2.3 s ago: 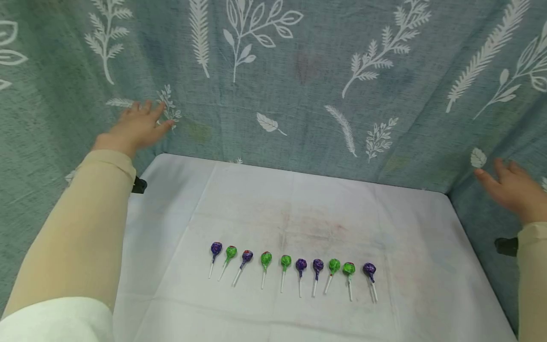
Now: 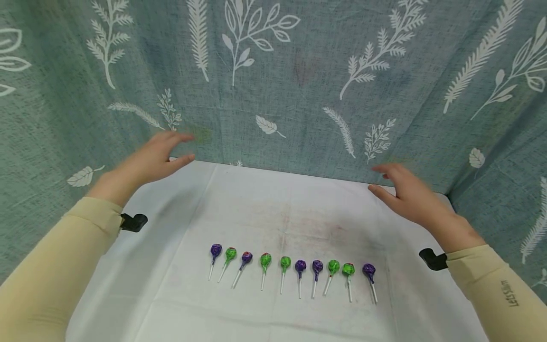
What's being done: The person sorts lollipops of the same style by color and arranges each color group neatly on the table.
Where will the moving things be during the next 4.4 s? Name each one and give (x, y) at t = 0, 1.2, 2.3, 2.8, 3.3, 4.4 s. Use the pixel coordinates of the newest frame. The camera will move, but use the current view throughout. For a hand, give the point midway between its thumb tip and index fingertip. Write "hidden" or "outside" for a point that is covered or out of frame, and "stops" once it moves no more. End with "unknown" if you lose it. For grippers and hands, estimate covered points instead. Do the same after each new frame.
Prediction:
purple lollipop: (215, 254) (215, 254) (215, 254) (215, 254) (216, 253) (228, 223)
left hand: (186, 148) (198, 191) (209, 235) (210, 244) (210, 249) (222, 218)
right hand: (359, 178) (295, 212) (244, 247) (237, 252) (235, 256) (237, 257)

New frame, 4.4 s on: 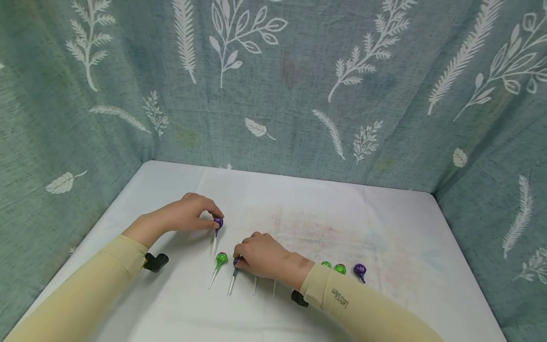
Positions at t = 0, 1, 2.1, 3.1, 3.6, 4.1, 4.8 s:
purple lollipop: (218, 227) (259, 199) (272, 193) stops
purple lollipop: (236, 266) (237, 266) (237, 266) (238, 264) (245, 250) (263, 228) (290, 211)
left hand: (212, 223) (252, 196) (265, 190) stops
right hand: (227, 262) (227, 262) (228, 263) (228, 262) (235, 247) (251, 226) (277, 205)

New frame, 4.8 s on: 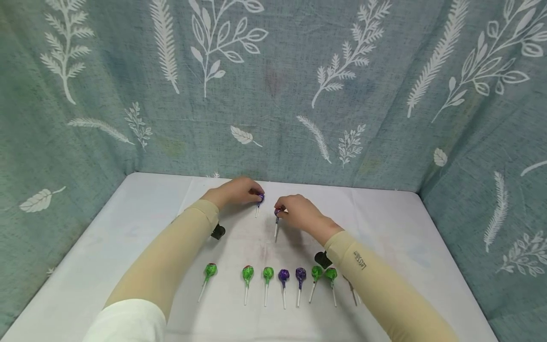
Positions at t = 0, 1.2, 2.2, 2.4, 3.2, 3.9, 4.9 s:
purple lollipop: (278, 217) (282, 201) stops
left hand: (253, 197) (253, 198) (253, 197) (254, 197) (268, 222) (271, 254) (277, 276)
right hand: (265, 211) (270, 196) (271, 197) (272, 200) (280, 219) (292, 248) (288, 275)

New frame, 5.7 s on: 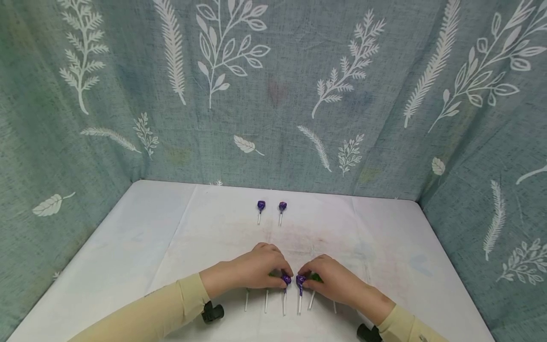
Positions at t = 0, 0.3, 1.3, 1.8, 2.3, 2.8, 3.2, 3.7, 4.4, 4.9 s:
purple lollipop: (286, 283) (287, 269) (296, 225) (299, 215) stops
purple lollipop: (301, 284) (301, 284) (301, 283) (300, 283) (301, 283) (301, 283) (301, 283) (305, 269) (322, 244) (328, 233)
left hand: (279, 281) (280, 267) (289, 223) (292, 212) stops
right hand: (290, 280) (290, 279) (291, 280) (290, 279) (290, 279) (290, 279) (290, 279) (295, 264) (312, 239) (318, 230)

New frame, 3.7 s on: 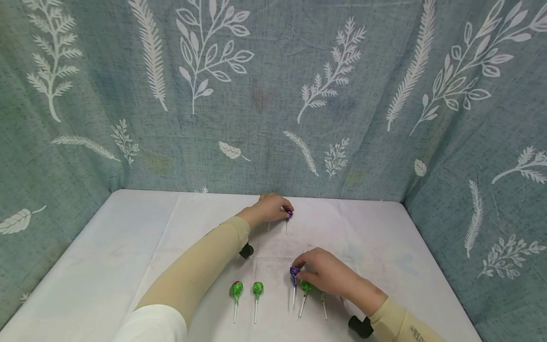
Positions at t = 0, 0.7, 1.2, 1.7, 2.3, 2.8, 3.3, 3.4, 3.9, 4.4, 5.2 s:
purple lollipop: (295, 276) (311, 249) (317, 237) (318, 227) (309, 218) stops
right hand: (284, 271) (301, 245) (306, 235) (308, 224) (299, 214) (296, 211) (296, 212) (296, 212) (298, 215) (297, 230) (308, 248)

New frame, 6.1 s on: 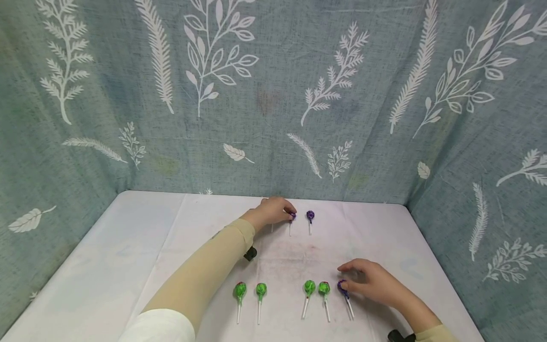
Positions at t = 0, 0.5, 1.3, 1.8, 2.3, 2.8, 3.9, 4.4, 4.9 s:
purple lollipop: (344, 290) (344, 288) (344, 270) (347, 252) (344, 240) (339, 230) (326, 216) stops
right hand: (328, 276) (329, 284) (330, 264) (332, 247) (329, 236) (324, 227) (313, 213) stops

